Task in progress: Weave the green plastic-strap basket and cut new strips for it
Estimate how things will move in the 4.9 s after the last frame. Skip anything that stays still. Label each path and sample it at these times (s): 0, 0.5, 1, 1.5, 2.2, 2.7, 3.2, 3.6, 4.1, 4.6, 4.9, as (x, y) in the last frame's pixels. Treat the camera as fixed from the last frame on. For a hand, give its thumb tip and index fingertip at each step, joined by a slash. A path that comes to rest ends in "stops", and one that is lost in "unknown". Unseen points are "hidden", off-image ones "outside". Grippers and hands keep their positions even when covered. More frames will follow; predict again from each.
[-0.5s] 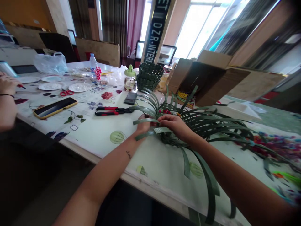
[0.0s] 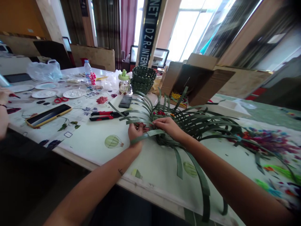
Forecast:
unfinished green plastic-strap basket: (175, 126) (176, 125) (177, 126) (178, 126) (178, 125) (175, 125) (181, 130) (176, 129) (184, 129) stops
left hand: (144, 122)/(140, 124) (141, 128)/(138, 130) (147, 120)/(144, 120) (154, 119)/(150, 127) (154, 119)/(154, 128) (155, 128)/(157, 128) (160, 135)/(169, 134) (159, 127)/(161, 131) (163, 119)/(158, 129) (159, 126)/(159, 129) (159, 125)/(164, 124)
right hand: (153, 123)/(153, 128) (152, 123)/(149, 124) (153, 125)/(149, 120) (153, 123)/(154, 123) (153, 126)/(157, 128) (154, 124)/(158, 128) unknown

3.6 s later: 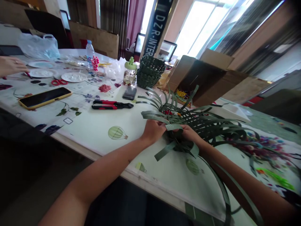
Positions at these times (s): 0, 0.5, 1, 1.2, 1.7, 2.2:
unfinished green plastic-strap basket: (186, 127) (195, 127) (195, 127) (195, 126) (191, 127) (192, 126)
left hand: (168, 122)/(170, 126) (173, 114)/(166, 125) (167, 122)/(167, 125) (168, 121)/(174, 120) (169, 120)/(172, 120) unknown
right hand: (170, 127)/(171, 132) (173, 125)/(177, 133) (169, 124)/(170, 127) (167, 121)/(166, 118) (175, 119)/(172, 118) (181, 121)/(179, 120)

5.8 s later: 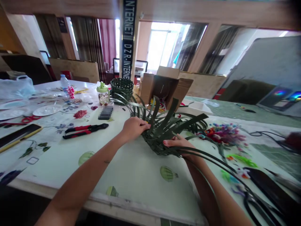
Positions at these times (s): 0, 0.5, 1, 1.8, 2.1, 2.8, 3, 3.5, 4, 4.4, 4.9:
unfinished green plastic-strap basket: (164, 132) (160, 131) (158, 132) (152, 132) (153, 132) (155, 133) (156, 133) (155, 134) (153, 134) stops
left hand: (150, 125)/(148, 128) (146, 124)/(149, 126) (142, 127)/(145, 123) (112, 124)/(112, 124) (97, 157)/(99, 162) (144, 140)/(144, 141) (144, 141)/(140, 143) (136, 145)/(140, 146) (134, 143)/(138, 143) (132, 147)/(135, 149) (131, 146)/(136, 146)

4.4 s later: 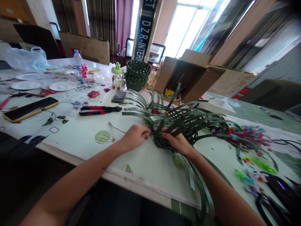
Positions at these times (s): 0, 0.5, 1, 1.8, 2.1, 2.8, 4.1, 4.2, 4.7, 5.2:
left hand: (148, 133)/(152, 135) (148, 132)/(152, 133) (148, 131)/(151, 131) (148, 133)/(145, 139) (148, 134)/(145, 140) (146, 130)/(152, 130) (151, 126)/(155, 129) (153, 127)/(156, 129) (150, 125)/(154, 128) (153, 126)/(153, 128)
right hand: (162, 133)/(159, 135) (161, 131)/(161, 136) (161, 132)/(159, 135) (162, 132)/(157, 131) (161, 131)/(157, 131) (161, 131)/(155, 129) (156, 140)/(157, 134) (167, 139)/(159, 134) (158, 124)/(156, 125) (153, 128)/(157, 124)

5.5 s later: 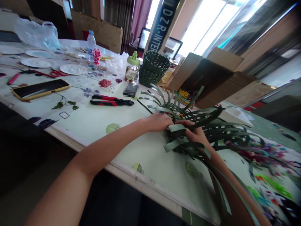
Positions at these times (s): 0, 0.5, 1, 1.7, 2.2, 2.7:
left hand: (170, 128)/(168, 131) (156, 117)/(156, 120) (170, 113)/(165, 119) (174, 114)/(170, 110) (180, 112)/(173, 114) (171, 123)/(168, 122)
right hand: (178, 128)/(176, 125) (182, 128)/(175, 128) (184, 128)/(176, 128) (183, 126)/(174, 126) (181, 127)/(176, 117) (180, 127)/(173, 118)

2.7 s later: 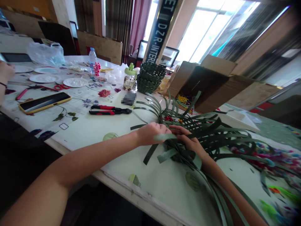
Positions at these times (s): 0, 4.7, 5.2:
left hand: (166, 131)/(164, 130) (158, 119)/(151, 123) (166, 115)/(163, 118)
right hand: (176, 134)/(169, 126) (166, 124)/(164, 129) (168, 123)/(166, 129)

